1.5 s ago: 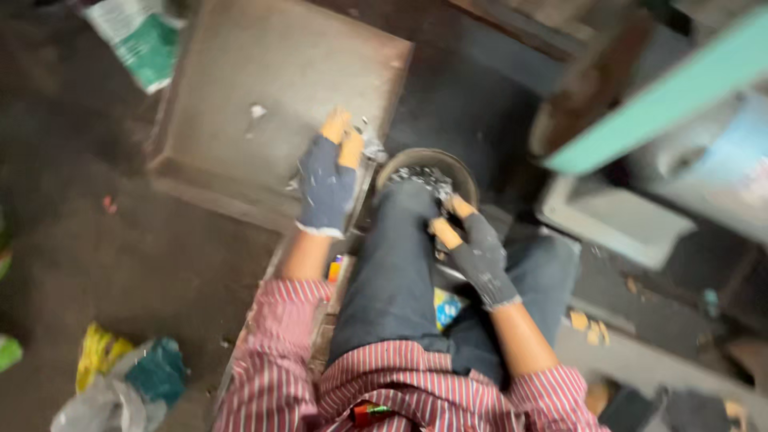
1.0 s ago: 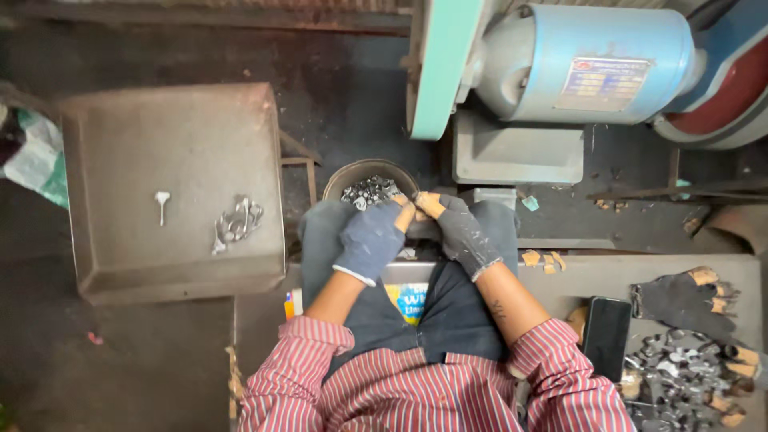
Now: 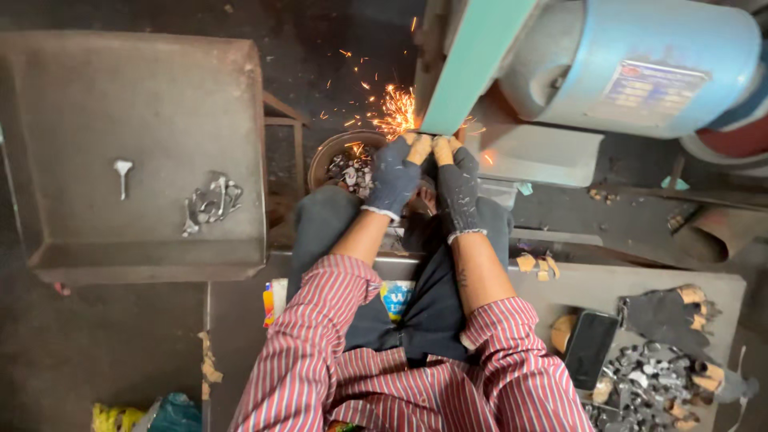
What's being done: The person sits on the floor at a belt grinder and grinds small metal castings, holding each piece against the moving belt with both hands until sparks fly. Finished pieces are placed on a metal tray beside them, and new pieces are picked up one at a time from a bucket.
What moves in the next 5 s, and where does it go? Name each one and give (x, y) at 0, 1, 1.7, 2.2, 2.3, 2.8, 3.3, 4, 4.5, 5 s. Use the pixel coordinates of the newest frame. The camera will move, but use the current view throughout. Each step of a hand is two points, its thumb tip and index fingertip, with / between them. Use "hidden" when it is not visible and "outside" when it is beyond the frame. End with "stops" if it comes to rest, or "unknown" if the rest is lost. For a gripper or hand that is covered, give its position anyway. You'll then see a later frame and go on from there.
small shiny metal casting: (430, 136) (419, 137) (430, 153) (424, 135) (430, 136) (449, 140) (441, 165) (421, 144) (430, 191) (430, 196)
left hand: (424, 141)/(424, 139) (414, 153)/(412, 145) (429, 161)/(425, 145) (415, 139)/(417, 137) (420, 140)/(420, 138) (446, 145)/(441, 145) (439, 181)/(436, 162) (430, 171)/(434, 152) (423, 213)/(431, 164) (433, 230)/(439, 200)
right hand: (441, 144)/(430, 141) (418, 138)/(408, 144) (437, 152)/(427, 151) (432, 143)/(425, 144) (435, 144)/(426, 145) (464, 143)/(452, 143) (435, 181)/(442, 167) (420, 162)/(413, 156) (418, 214)/(439, 160) (439, 229)/(441, 181)

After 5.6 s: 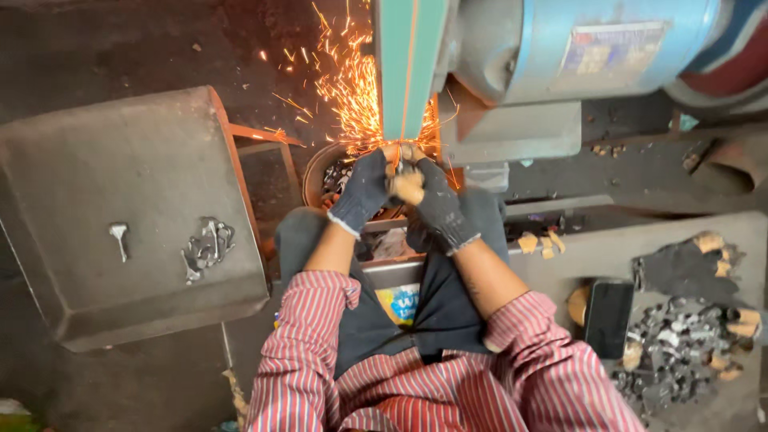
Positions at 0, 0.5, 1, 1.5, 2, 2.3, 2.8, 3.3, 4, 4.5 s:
small shiny metal casting: (400, 161) (387, 141) (440, 132) hidden hidden hidden hidden hidden hidden hidden
small shiny metal casting: (191, 268) (191, 268) (191, 268) (273, 241) (365, 211) (408, 199) (390, 143) (407, 133) (420, 156) (407, 136)
left hand: (411, 180)/(416, 156) (388, 152)/(389, 145) (439, 158)/(437, 158) (208, 220)/(205, 218) (372, 227)/(361, 208) (407, 212)/(405, 199) (387, 157)/(392, 152) (401, 137)/(403, 138) (418, 179)/(420, 162) (415, 148)/(408, 140)
right hand: (397, 181)/(395, 152) (399, 152)/(395, 153) (454, 128)/(444, 131) (417, 170)/(417, 156) (394, 189)/(388, 170) (415, 188)/(399, 199) (404, 148)/(394, 158) (422, 135)/(412, 140) (421, 164)/(429, 142) (416, 140)/(418, 144)

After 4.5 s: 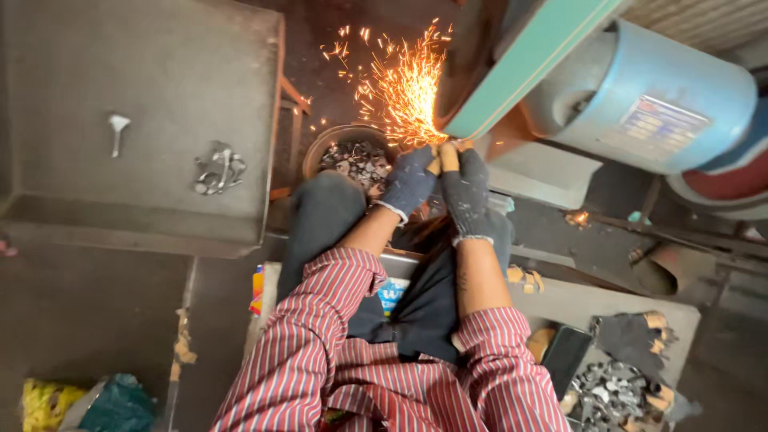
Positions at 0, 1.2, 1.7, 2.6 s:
small shiny metal casting: (442, 143) (450, 143) (464, 147) (439, 147)
left hand: (442, 157)/(437, 148) (447, 145)/(441, 150) (464, 155)/(459, 155) (432, 164)/(443, 159)
right hand: (447, 150)/(445, 155) (459, 148)/(450, 143) (481, 163)/(468, 159) (430, 160)/(425, 154)

